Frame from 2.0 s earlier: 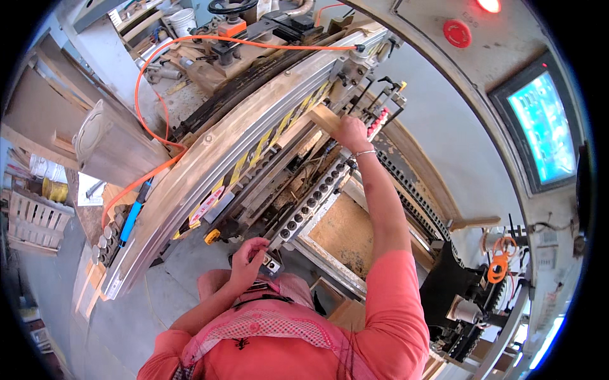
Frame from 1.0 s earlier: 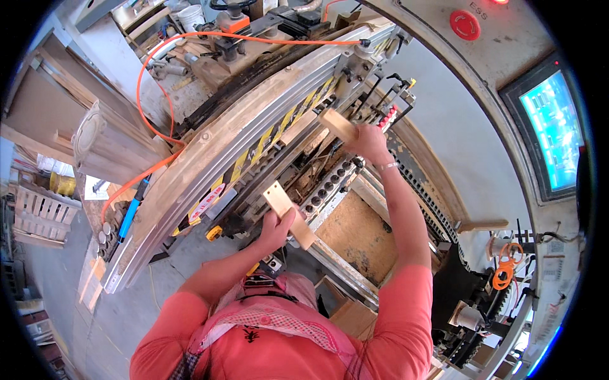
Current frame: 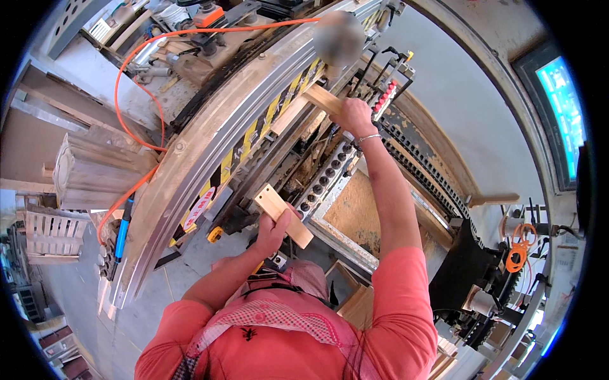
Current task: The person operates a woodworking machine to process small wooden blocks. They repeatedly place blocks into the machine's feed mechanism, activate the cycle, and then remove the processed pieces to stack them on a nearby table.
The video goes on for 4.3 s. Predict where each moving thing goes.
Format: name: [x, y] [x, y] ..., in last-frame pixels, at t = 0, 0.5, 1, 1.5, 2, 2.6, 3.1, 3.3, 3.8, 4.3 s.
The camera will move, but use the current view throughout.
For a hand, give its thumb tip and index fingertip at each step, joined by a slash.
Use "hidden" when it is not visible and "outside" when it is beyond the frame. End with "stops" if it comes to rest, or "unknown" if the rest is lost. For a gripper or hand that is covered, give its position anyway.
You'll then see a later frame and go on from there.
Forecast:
right hand: [332, 117]/[346, 112] [329, 115]/[342, 111] [330, 114]/[341, 108] [331, 114]/[341, 108] [330, 114]/[340, 108] [330, 114]/[340, 107] [328, 113]/[339, 107] [325, 112]/[338, 108] stops

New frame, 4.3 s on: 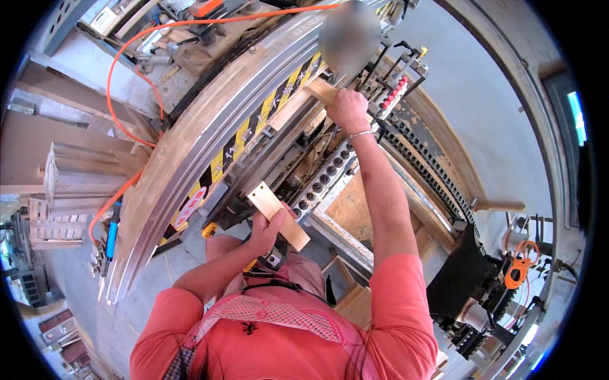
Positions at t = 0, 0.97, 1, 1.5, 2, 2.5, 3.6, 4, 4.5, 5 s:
small wooden block: [278, 216] [291, 212] [292, 212] [285, 213] [284, 214] [283, 214] [280, 214] [280, 216] [263, 220] [204, 260]
left hand: [282, 212]/[290, 217] [298, 210]/[301, 214] [298, 210]/[301, 215] [290, 211]/[295, 214] [288, 211]/[294, 215] [288, 210]/[293, 216] [285, 212]/[290, 216] [286, 213]/[291, 217] [263, 216]/[268, 209] [204, 261]/[200, 252]
right hand: [334, 106]/[339, 103] [334, 105]/[350, 99] [335, 106]/[350, 99] [330, 106]/[345, 99] [328, 106]/[345, 98] [328, 107]/[344, 99] [337, 103]/[348, 98] [334, 103]/[348, 97] [335, 101]/[349, 95] [338, 97]/[354, 91]

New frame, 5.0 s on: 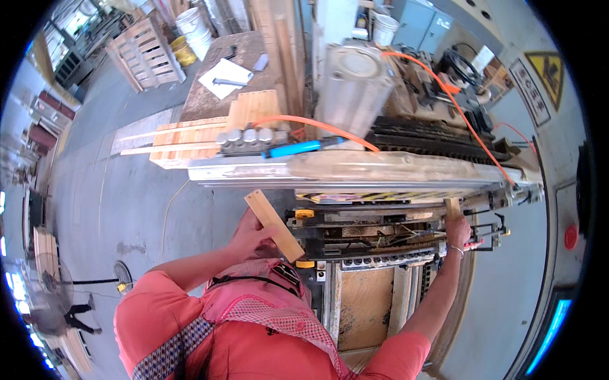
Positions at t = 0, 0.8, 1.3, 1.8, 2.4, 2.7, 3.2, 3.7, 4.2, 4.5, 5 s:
small wooden block: [274, 225] [240, 124] [245, 125] hidden hidden hidden hidden hidden hidden hidden hidden
small wooden block: [454, 211] [451, 227] [451, 227] [451, 227] [451, 227] [451, 227] [451, 227] [453, 214] [432, 242] [392, 256] [365, 258]
small wooden block: hidden hidden hidden hidden outside outside [402, 331] [455, 214] [434, 242] [417, 248] [451, 215]
left hand: [275, 227]/[276, 217] [235, 120]/[240, 120] [239, 122]/[242, 122] [236, 121]/[237, 123] [243, 155]/[249, 143] [261, 203]/[273, 199] [293, 245]/[304, 244] [325, 265]/[334, 263] [377, 262]/[385, 252] [384, 260]/[389, 257] [359, 261]/[362, 264]
right hand: [448, 216]/[458, 222] [394, 279]/[402, 278] [368, 296]/[377, 295] [347, 306]/[358, 310] outside outside [385, 340]/[390, 349] [452, 230]/[456, 231] [422, 267]/[434, 260] [407, 274]/[416, 267] [443, 228]/[454, 231]

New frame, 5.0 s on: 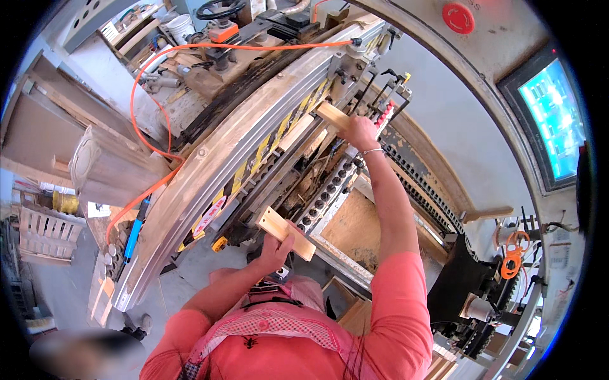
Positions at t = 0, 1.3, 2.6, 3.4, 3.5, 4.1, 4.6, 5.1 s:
right hand: [340, 134]/[352, 126] [337, 128]/[350, 123] [331, 126]/[344, 119] stops

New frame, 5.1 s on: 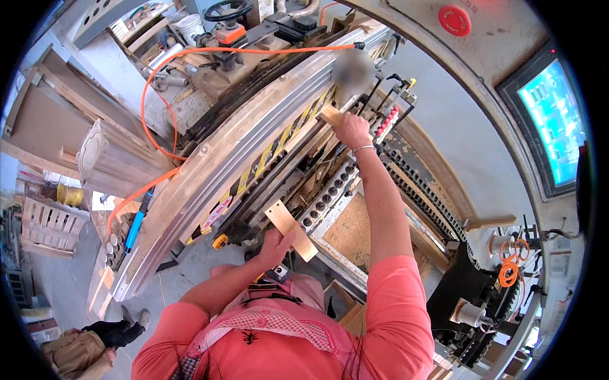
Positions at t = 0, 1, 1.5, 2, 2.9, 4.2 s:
small wooden block: [291, 231] [289, 232] [292, 228] [294, 226] [155, 305] hidden
small wooden block: [333, 117] [329, 120] [328, 120] [327, 119] [334, 120] [340, 132]
left hand: [293, 232]/[299, 231] [294, 231]/[299, 230] [294, 232]/[300, 231] [294, 233]/[299, 230] [201, 278]/[201, 271] [121, 216]/[123, 210]
right hand: [335, 128]/[347, 122] [333, 131]/[345, 126] [330, 132]/[342, 127] [332, 131]/[340, 128] [338, 128]/[350, 119] [321, 276]/[329, 268]

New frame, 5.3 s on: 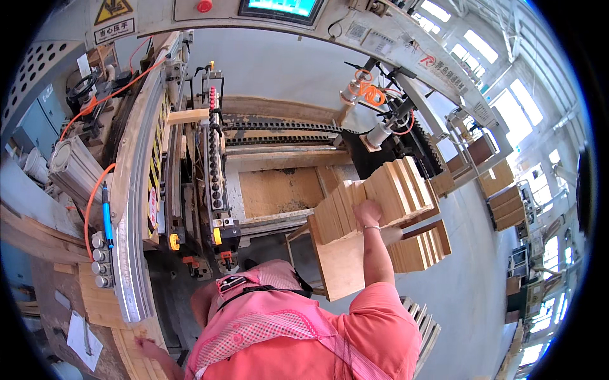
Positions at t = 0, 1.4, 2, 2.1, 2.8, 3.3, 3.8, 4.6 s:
small wooden block: [188, 116] [188, 116] [188, 116] [188, 116] [180, 118] [202, 132] [200, 225] [203, 250]
small wooden block: [361, 198] [355, 193] [282, 153] [266, 147] [182, 115] [205, 123] [208, 209] [216, 231]
left hand: [140, 336]/[137, 334] [204, 270]/[207, 266] [211, 240]/[214, 235] [212, 235]/[214, 230] [222, 216]/[220, 211] [222, 203]/[218, 200] [219, 220]/[208, 209] [212, 233]/[211, 232]
right hand: [357, 205]/[363, 208] [350, 203]/[361, 202] [287, 164]/[292, 158] [276, 159]/[280, 152] [189, 124]/[193, 118] [217, 135]/[218, 123] [223, 231]/[215, 221] [219, 243]/[214, 235]

